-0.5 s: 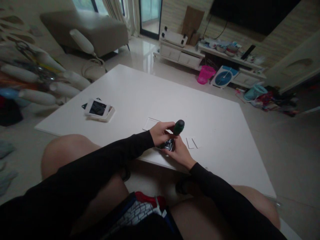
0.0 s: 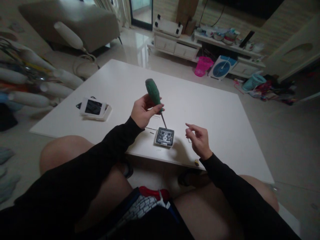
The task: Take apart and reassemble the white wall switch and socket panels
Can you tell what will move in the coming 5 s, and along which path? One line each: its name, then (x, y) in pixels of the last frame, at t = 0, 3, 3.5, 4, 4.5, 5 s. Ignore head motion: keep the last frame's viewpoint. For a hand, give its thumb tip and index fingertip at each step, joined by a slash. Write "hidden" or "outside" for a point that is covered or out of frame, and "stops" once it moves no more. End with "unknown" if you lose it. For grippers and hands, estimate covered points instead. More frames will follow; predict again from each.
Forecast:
green-handled screwdriver: (156, 99) (190, 122) (170, 133) (151, 119) (155, 128) (156, 129)
right hand: (183, 130)/(186, 137) (180, 136)/(184, 132) (169, 147)/(173, 142) (170, 147)/(171, 143) (171, 147)/(170, 144) (171, 149)/(169, 146)

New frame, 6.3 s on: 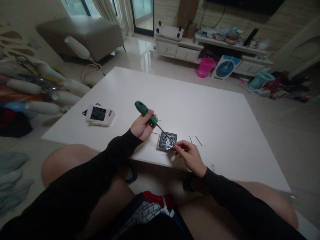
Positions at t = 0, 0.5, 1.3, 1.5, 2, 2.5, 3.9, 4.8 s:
green-handled screwdriver: (151, 118) (153, 119) (152, 119) (152, 119) (152, 119) (153, 119) (151, 114) (158, 120)
square switch base with exposed mechanism: (167, 141) (167, 141) (167, 141) (167, 141) (167, 141) (167, 141) (169, 142) (174, 146)
left hand: (154, 109)/(153, 116) (156, 108)/(154, 117) (154, 109)/(153, 116) (155, 108)/(154, 116) (154, 112)/(154, 117) (157, 112)/(155, 117) (159, 121)/(152, 112) (166, 130)/(160, 120)
right hand: (173, 145)/(174, 148) (174, 144)/(174, 148) (175, 144)/(175, 148) (175, 144)/(175, 148) (175, 143)/(175, 147) (175, 144)/(175, 147) (171, 152)/(172, 135) (177, 156)/(174, 138)

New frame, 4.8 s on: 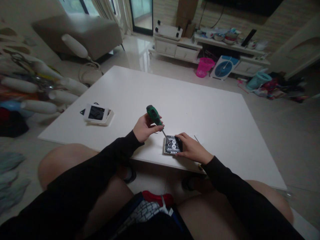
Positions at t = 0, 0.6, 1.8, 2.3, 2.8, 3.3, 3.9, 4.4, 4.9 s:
green-handled screwdriver: (157, 119) (157, 120) (158, 121) (158, 122) (161, 123) (165, 126) stops
left hand: (164, 129)/(159, 119) (164, 129)/(159, 119) (165, 131)/(161, 121) (166, 132)/(162, 121) (167, 133)/(166, 118) (169, 137)/(169, 128) (172, 132)/(168, 124) stops

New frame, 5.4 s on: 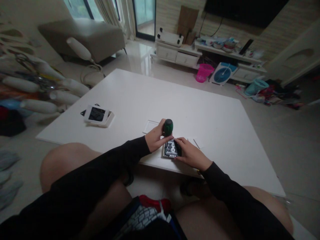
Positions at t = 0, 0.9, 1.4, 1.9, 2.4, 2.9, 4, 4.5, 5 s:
left hand: (174, 137)/(171, 130) (172, 137)/(174, 124) (175, 140)/(175, 128) (178, 141)/(173, 132) (175, 140)/(175, 128) (174, 136)/(173, 125) (176, 139)/(176, 128) (176, 140)/(174, 127) unknown

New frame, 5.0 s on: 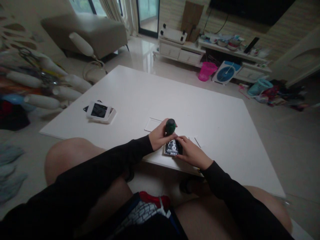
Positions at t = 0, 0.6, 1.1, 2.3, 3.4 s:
green-handled screwdriver: (171, 130) (171, 130) (174, 129) (170, 129) (166, 120)

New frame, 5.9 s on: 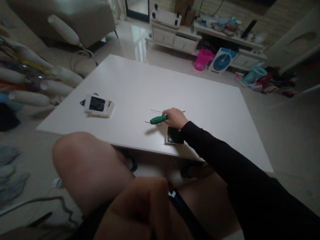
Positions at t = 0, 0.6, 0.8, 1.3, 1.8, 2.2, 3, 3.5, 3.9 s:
green-handled screwdriver: (163, 118) (209, 116) (207, 116) stops
white switch rocker cover: (200, 131) (200, 131) (200, 131) (200, 131) (200, 131) (200, 132) (197, 124) (194, 122) (185, 130)
left hand: (176, 238)/(189, 229) (169, 146)/(174, 130) (168, 142)/(173, 127) (169, 141)/(170, 125) (169, 141)/(171, 126) (171, 141)/(172, 126) stops
right hand: (164, 120)/(165, 120) (203, 120)/(204, 121) (201, 122)/(202, 122) (200, 122)/(200, 119) (202, 136)/(196, 129) (202, 138)/(196, 129) (198, 125)/(196, 128) (198, 124)/(196, 126) (185, 129)/(184, 125)

